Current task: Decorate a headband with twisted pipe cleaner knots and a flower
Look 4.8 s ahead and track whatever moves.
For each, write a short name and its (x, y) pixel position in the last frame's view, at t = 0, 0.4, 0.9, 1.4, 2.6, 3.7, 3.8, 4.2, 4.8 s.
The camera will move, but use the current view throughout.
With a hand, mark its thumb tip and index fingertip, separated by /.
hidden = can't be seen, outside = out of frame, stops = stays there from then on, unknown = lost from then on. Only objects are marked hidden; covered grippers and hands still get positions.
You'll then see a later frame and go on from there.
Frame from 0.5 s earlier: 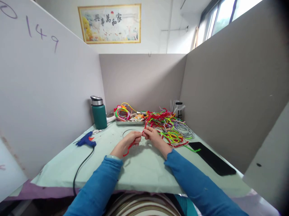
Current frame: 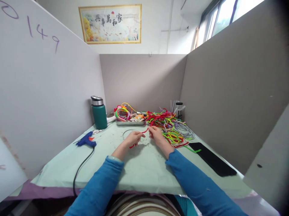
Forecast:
right hand: (147, 127)/(149, 131) (143, 131)/(147, 135) (146, 127)/(148, 131) (143, 131)/(145, 134) (145, 128)/(148, 133) (147, 127)/(149, 132) (146, 128)/(149, 132) (145, 129)/(147, 134) (143, 130)/(146, 135)

